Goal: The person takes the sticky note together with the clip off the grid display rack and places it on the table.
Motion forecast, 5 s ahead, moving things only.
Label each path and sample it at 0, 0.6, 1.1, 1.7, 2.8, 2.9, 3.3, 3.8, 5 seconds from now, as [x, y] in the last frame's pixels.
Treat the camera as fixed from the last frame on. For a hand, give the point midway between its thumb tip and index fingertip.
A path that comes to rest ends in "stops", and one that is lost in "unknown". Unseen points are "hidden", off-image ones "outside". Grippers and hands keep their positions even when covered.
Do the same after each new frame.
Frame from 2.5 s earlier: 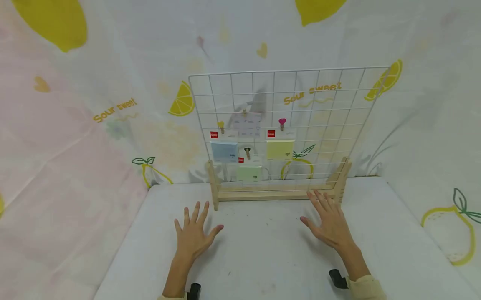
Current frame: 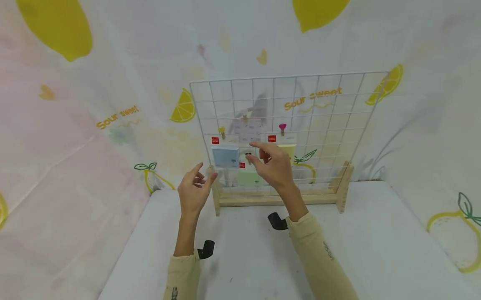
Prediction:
left hand: [206, 169] [209, 161] [208, 157] [210, 152] [213, 150] [213, 150] [213, 151] [213, 151] [209, 153]
right hand: [244, 151] [228, 135] [219, 129] [217, 125] [217, 127] [217, 127] [217, 128] [217, 128] [221, 123]

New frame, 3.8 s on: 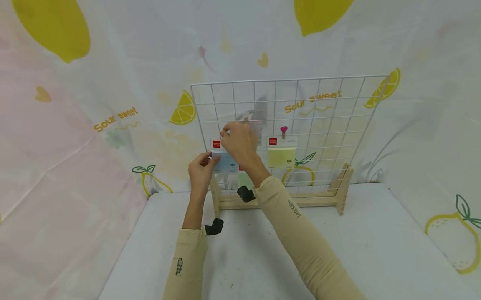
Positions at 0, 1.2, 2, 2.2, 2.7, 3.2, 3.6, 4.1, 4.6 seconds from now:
blue sticky note pack: [225, 159] [222, 160] [215, 167] [212, 169] [207, 173] [202, 179] [199, 181] [197, 186] [194, 190]
wooden clip with yellow top: [223, 136] [227, 132] [241, 140] [245, 143] [256, 150] [263, 153] [274, 155] [290, 159] [304, 165]
left hand: [212, 155] [209, 157] [201, 165] [198, 167] [192, 171] [187, 176] [183, 178] [182, 182] [178, 187]
right hand: [217, 132] [222, 127] [236, 135] [239, 137] [251, 144] [258, 150] [270, 152] [287, 156] [302, 163]

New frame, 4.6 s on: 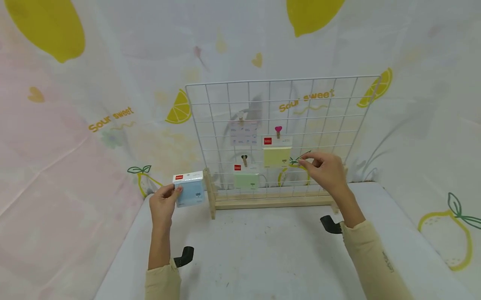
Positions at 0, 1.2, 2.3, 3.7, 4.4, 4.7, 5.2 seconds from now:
blue sticky note pack: [189, 189] [184, 206] [188, 214] [191, 222] [188, 227] stops
wooden clip with yellow top: [298, 163] [331, 191] [343, 216] [346, 221] stops
left hand: [174, 186] [169, 203] [173, 211] [175, 220] [177, 217] [179, 209] [182, 200]
right hand: [296, 162] [329, 188] [343, 214] [348, 220] [342, 207] [340, 194] [336, 183]

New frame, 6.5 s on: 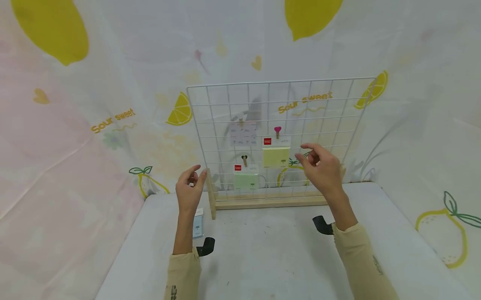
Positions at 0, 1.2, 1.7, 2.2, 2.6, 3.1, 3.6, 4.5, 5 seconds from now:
left hand: [199, 170] [217, 152] [224, 146] [226, 146] [228, 144] stops
right hand: [295, 152] [265, 133] [253, 128] [245, 125] [240, 120] [237, 116] [237, 115] stops

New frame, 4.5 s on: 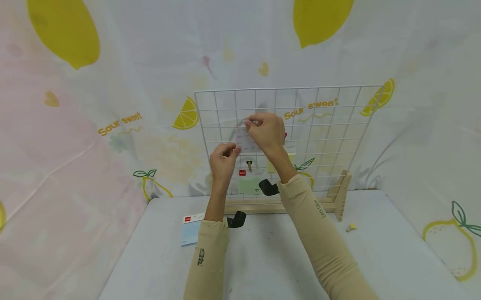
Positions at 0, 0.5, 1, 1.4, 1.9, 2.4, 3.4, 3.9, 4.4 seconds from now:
pale pink patterned sticky note: [247, 140] [249, 141] [248, 143] [242, 146] [231, 154] [215, 160] [186, 182] [181, 193] [184, 204]
wooden clip with pale top: [247, 126] [250, 124] [257, 126] [267, 132] [278, 138] [294, 147] [334, 175] [344, 190] [350, 211]
left hand: [235, 146] [236, 148] [234, 152] [227, 156] [216, 162] [201, 170] [170, 191] [167, 200] [169, 213]
right hand: [242, 119] [245, 117] [252, 120] [262, 126] [274, 133] [292, 145] [331, 171] [341, 187] [347, 207]

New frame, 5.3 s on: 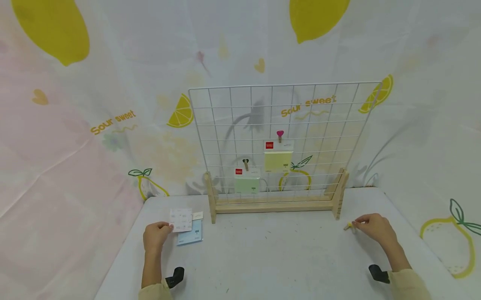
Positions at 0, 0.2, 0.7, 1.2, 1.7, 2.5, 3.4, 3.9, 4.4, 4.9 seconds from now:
pale pink patterned sticky note: [180, 220] [180, 221] [181, 224] [180, 226] [176, 230] stops
left hand: [164, 228] [164, 230] [163, 234] [161, 236] [159, 232] [168, 211] [194, 198] [204, 191] [216, 186] [229, 179]
right hand: [353, 224] [353, 225] [354, 228] [357, 229] [352, 214] [347, 201] [339, 181] [333, 172] [326, 166] [316, 156]

